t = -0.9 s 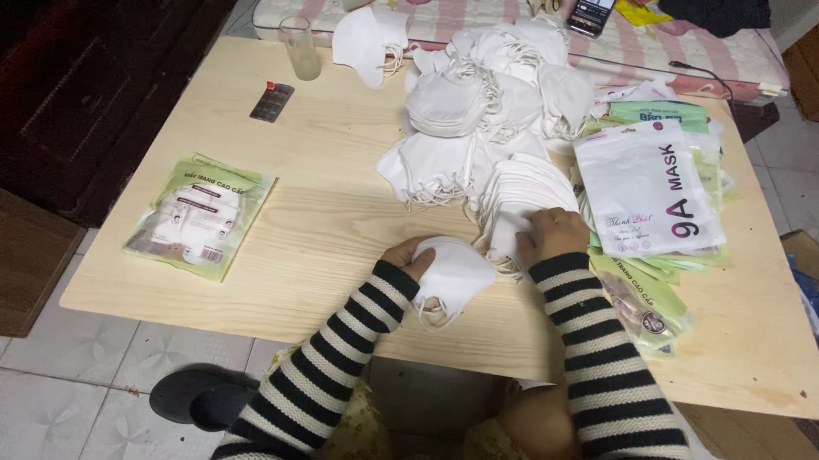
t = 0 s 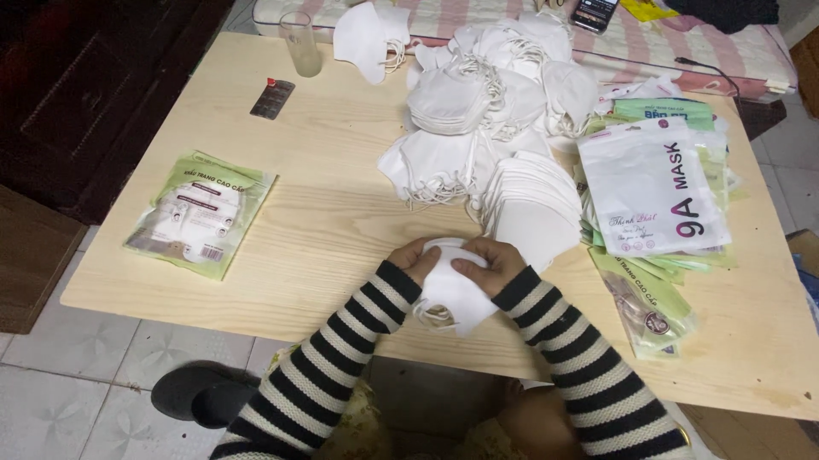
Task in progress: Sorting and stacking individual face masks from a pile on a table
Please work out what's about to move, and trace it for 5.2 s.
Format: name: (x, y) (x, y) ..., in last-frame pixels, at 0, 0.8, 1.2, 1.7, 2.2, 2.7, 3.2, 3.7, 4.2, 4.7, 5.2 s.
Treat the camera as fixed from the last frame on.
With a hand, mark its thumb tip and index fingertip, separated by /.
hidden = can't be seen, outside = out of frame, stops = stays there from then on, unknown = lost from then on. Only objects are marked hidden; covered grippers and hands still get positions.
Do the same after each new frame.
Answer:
white face mask: (457, 289) (458, 274) (457, 272) (440, 261) hidden hidden hidden hidden hidden hidden hidden
white face mask: (535, 234) (535, 234) (520, 235) (496, 266) (456, 289) (458, 278) (457, 277) (451, 272) hidden hidden hidden
white face mask: hidden hidden hidden hidden (526, 234) (526, 234) (519, 233) (515, 230) (457, 282) stops
left hand: (437, 246)/(445, 240) (435, 245)/(439, 233) (433, 244)/(437, 233) (426, 240)/(432, 230) (443, 249)/(447, 240) (439, 249)/(441, 234) (437, 249)/(440, 234) (430, 244)/(434, 231) (435, 243)/(440, 234) (440, 254)/(443, 238) (447, 264)/(460, 248)
right hand: (451, 260)/(457, 259) (525, 241)/(541, 206) (526, 238)/(543, 216) (499, 251)/(506, 243) (451, 268)/(459, 267) (530, 235)/(540, 218) (531, 242)/(546, 214) (529, 227)/(538, 219) (462, 263)/(468, 259) (451, 268)/(464, 250) (456, 271)/(466, 250)

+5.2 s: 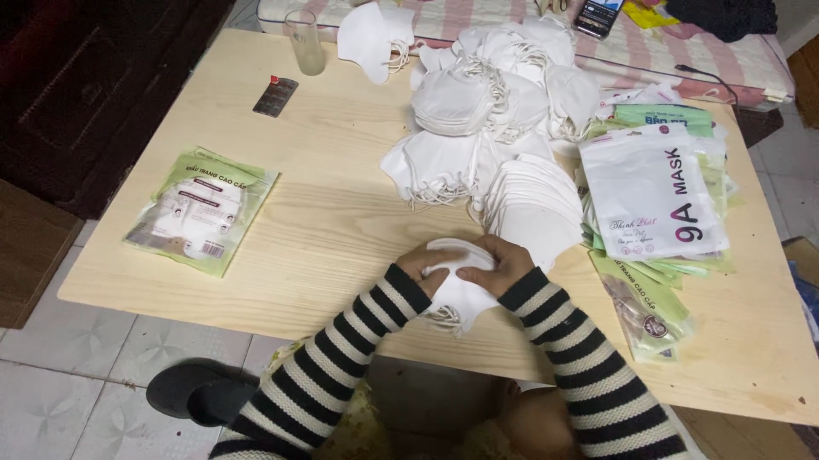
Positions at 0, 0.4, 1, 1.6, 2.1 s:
white face mask: (461, 286) (463, 278) (455, 269) hidden hidden
white face mask: (539, 236) (539, 236) (520, 238) (462, 294) (459, 282)
left hand: (449, 265)/(462, 249) (438, 260)/(454, 247) (434, 256)/(447, 245) (451, 244)/(450, 245) (445, 251)/(445, 250)
right hand: (457, 272)/(468, 251) (521, 241)/(540, 207) (522, 244)/(537, 228) (467, 273)/(469, 263) (506, 231)/(516, 213)

